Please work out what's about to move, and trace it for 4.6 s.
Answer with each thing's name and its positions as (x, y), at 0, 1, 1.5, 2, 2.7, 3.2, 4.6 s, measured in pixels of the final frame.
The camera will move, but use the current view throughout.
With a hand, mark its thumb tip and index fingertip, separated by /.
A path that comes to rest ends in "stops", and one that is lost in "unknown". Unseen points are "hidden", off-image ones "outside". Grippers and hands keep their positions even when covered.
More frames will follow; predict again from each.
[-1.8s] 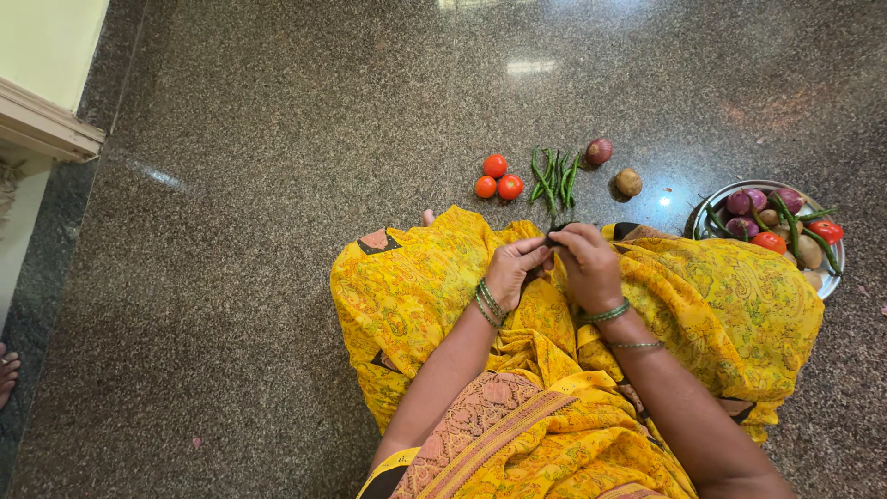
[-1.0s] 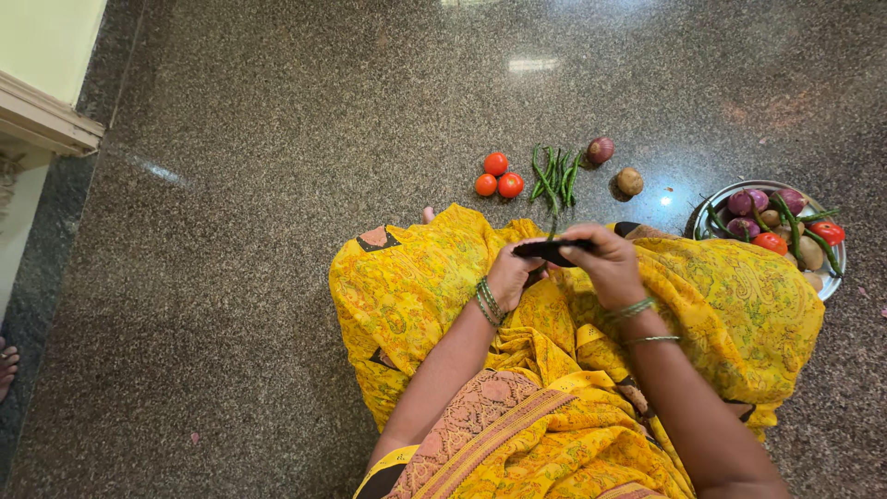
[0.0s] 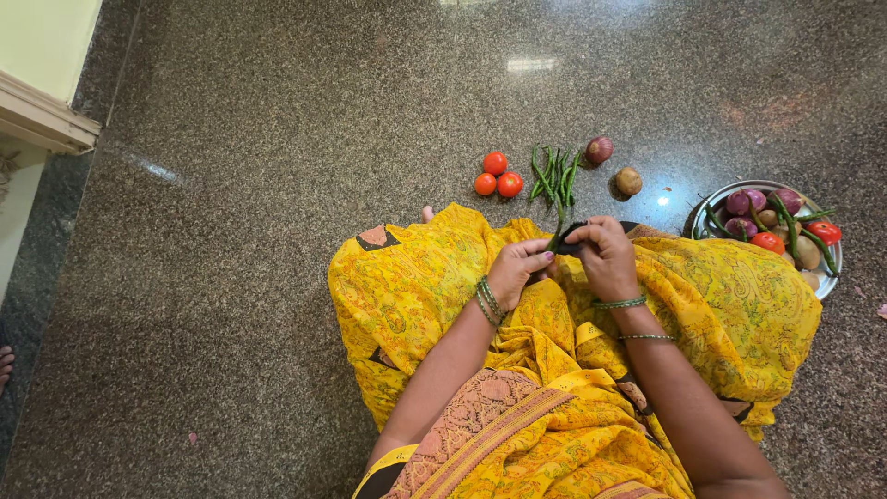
black cloth: (570, 238) (577, 234) (581, 234) (558, 245) (603, 230) (557, 264) (582, 255)
right hand: (574, 246)/(573, 237) (581, 232)/(580, 219) (582, 230)/(582, 219) (563, 247)/(558, 234) (608, 223)/(606, 214) (565, 242)/(558, 234) (585, 233)/(585, 221)

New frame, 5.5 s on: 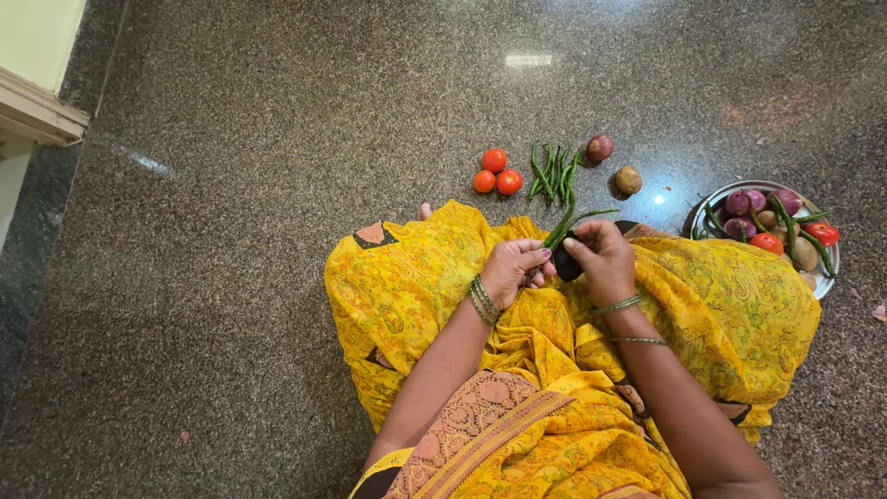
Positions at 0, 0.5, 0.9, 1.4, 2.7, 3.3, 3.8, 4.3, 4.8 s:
black cloth: (567, 261) (577, 264) (575, 265) (574, 262) (575, 234) (581, 236) (574, 233) (559, 237) (560, 238)
pair of green chillies: (564, 227) (576, 232) (575, 232) (573, 231) (561, 241) (566, 232) (558, 228) (551, 242) (550, 244)
left hand: (545, 251)/(550, 253) (535, 236)/(551, 243) (549, 250)/(556, 246) (553, 255)/(560, 247) (549, 255)/(557, 251) stops
right hand: (567, 241)/(578, 231) (574, 238)/(572, 229) (573, 238)/(572, 229) (573, 237)/(574, 230) (577, 233)/(571, 216) (577, 231)/(583, 217) (567, 241)/(573, 220) (570, 238)/(561, 224) (570, 241)/(562, 225)

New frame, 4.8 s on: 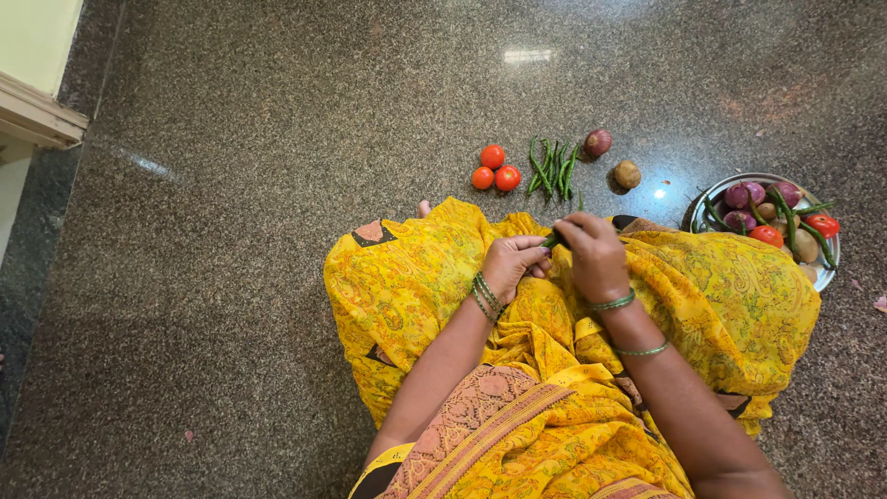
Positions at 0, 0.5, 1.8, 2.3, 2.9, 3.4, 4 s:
pair of green chillies: (550, 241) (569, 223) (556, 240) (547, 244) (548, 242) (571, 219) (572, 220)
right hand: (570, 238)/(561, 223) (558, 248)/(547, 231) (571, 230)/(569, 218) (562, 245)/(553, 229) (564, 242)/(557, 228) (560, 251)/(548, 234) (559, 251)/(547, 235)

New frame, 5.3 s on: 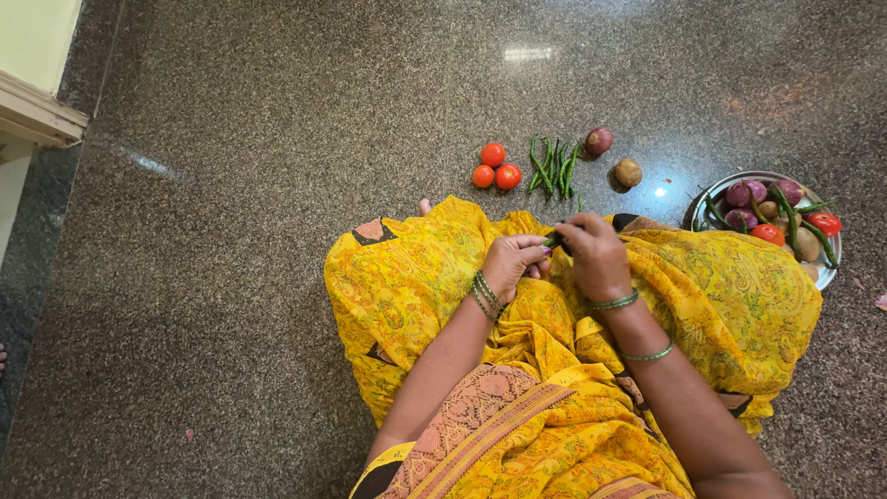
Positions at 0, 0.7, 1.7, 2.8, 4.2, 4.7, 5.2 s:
black cloth: (560, 238) (583, 234) (577, 248) (578, 227) (566, 240) (558, 242) (560, 247)
right hand: (568, 241)/(560, 226) (589, 228)/(583, 213) (577, 230)/(577, 224) (580, 232)/(588, 213) (573, 238)/(564, 223) (568, 243)/(557, 224) (566, 244)/(556, 225)

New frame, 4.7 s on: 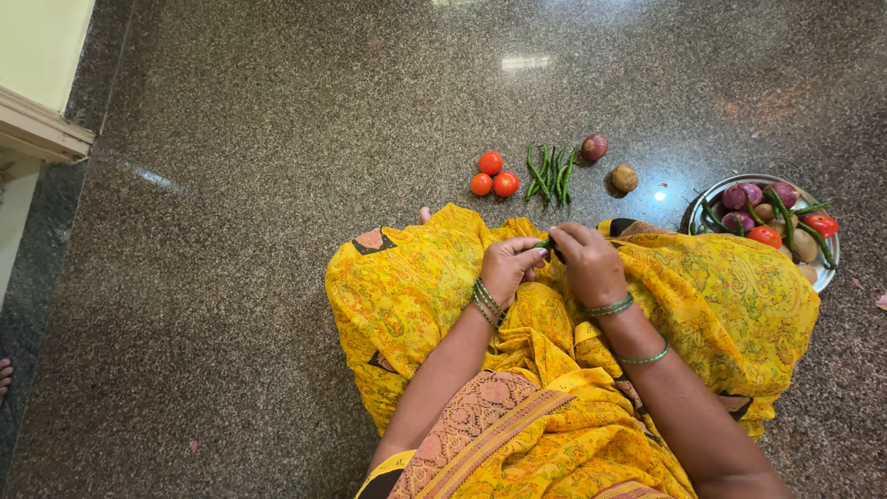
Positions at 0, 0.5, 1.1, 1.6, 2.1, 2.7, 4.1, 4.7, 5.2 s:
black cloth: (556, 248) (557, 253) (602, 236) (546, 235) (548, 250) (543, 254) (563, 238) (559, 239) (594, 232)
pair of green chillies: (543, 245) (545, 246) (549, 232) (539, 242) (556, 233) (555, 240) (549, 246) (548, 246) (546, 229)
right hand: (566, 249)/(554, 230) (564, 250)/(554, 232) (604, 226)/(607, 213) (557, 250)/(546, 227) (557, 254)/(545, 237) (556, 256)/(543, 241) (566, 243)/(563, 228) (562, 244)/(559, 230) (591, 229)/(593, 219)

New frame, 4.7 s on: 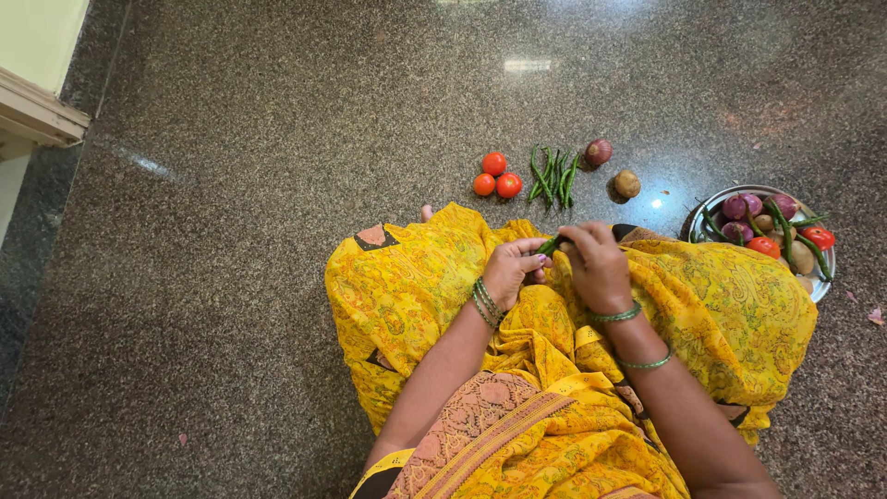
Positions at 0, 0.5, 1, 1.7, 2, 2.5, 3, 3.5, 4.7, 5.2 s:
black cloth: (563, 238) (597, 232) (567, 259) (583, 250) (581, 252) (601, 233) (569, 244) (549, 253) (560, 240) (549, 249)
pair of green chillies: (550, 245) (549, 227) (567, 241) (570, 240) (577, 235) (556, 228) (554, 246) (540, 249) (551, 235) (547, 239)
left hand: (544, 258)/(551, 243) (535, 247)/(541, 232) (548, 259)/(556, 246) (550, 245)/(563, 262) (554, 258)/(559, 262) (540, 247)/(545, 247) (549, 256)/(555, 250) stops
right hand: (566, 244)/(564, 229) (594, 229)/(597, 219) (568, 241)/(565, 234) (586, 229)/(582, 228) (584, 232)/(582, 226) (598, 229)/(614, 213) (572, 233)/(576, 222) (557, 248)/(551, 232) (560, 246)/(564, 230) (560, 255)/(547, 238)

